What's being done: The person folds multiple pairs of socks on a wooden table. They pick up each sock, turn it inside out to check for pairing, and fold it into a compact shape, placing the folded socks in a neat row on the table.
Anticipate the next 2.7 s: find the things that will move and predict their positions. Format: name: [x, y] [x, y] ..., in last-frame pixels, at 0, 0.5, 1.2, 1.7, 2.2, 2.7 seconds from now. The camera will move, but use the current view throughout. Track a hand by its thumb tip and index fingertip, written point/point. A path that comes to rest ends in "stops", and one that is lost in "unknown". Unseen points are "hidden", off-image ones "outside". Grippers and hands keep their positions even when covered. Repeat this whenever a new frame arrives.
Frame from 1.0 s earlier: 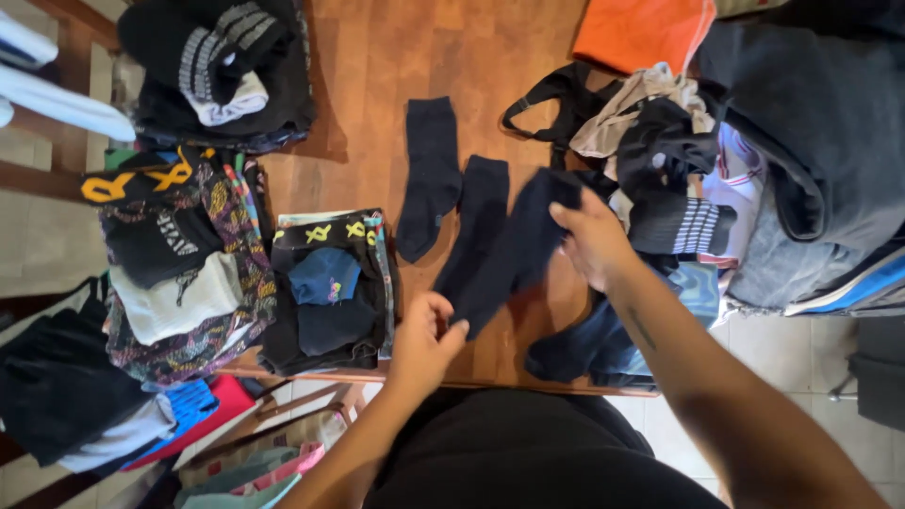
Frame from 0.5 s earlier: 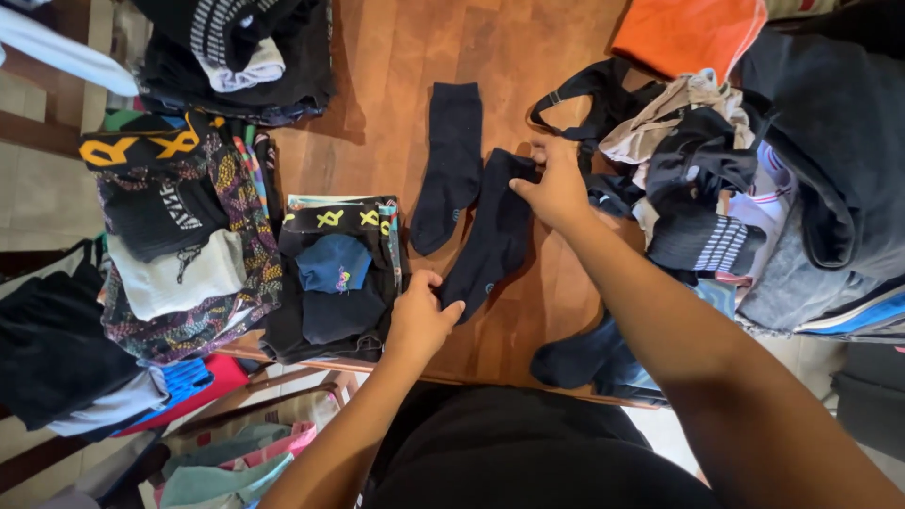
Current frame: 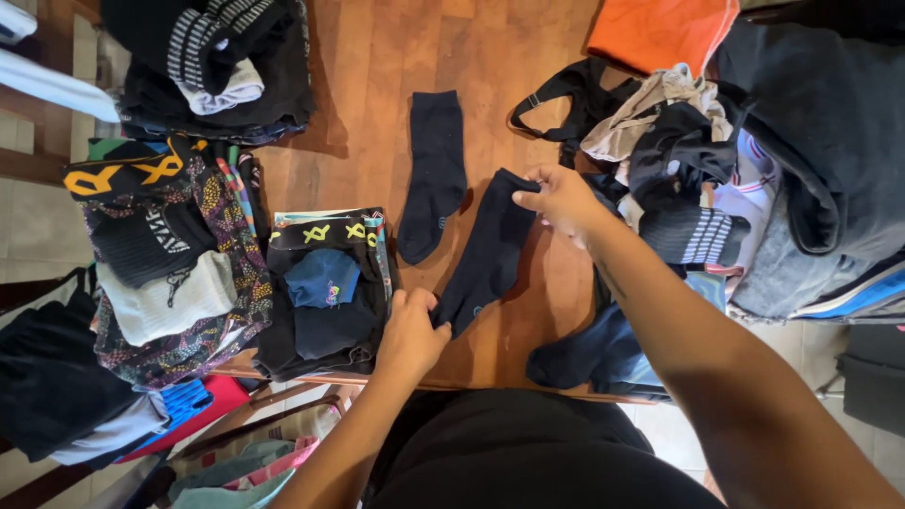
dark navy sock: [489, 252] [502, 289] [514, 286] [510, 268] [509, 275] [506, 277]
dark navy sock: [491, 261] [498, 282] [509, 283] [505, 265] [504, 272] [501, 274]
left hand: [447, 328]/[433, 308] [499, 256]/[497, 237] [493, 286]/[498, 284] [503, 273]/[483, 238] [499, 252]/[477, 238] [505, 268]/[483, 222]
right hand: [514, 199]/[519, 188] [515, 268]/[516, 237] [540, 282]/[559, 285] [544, 267]/[566, 262] [539, 248]/[543, 244] [549, 238]/[548, 253]

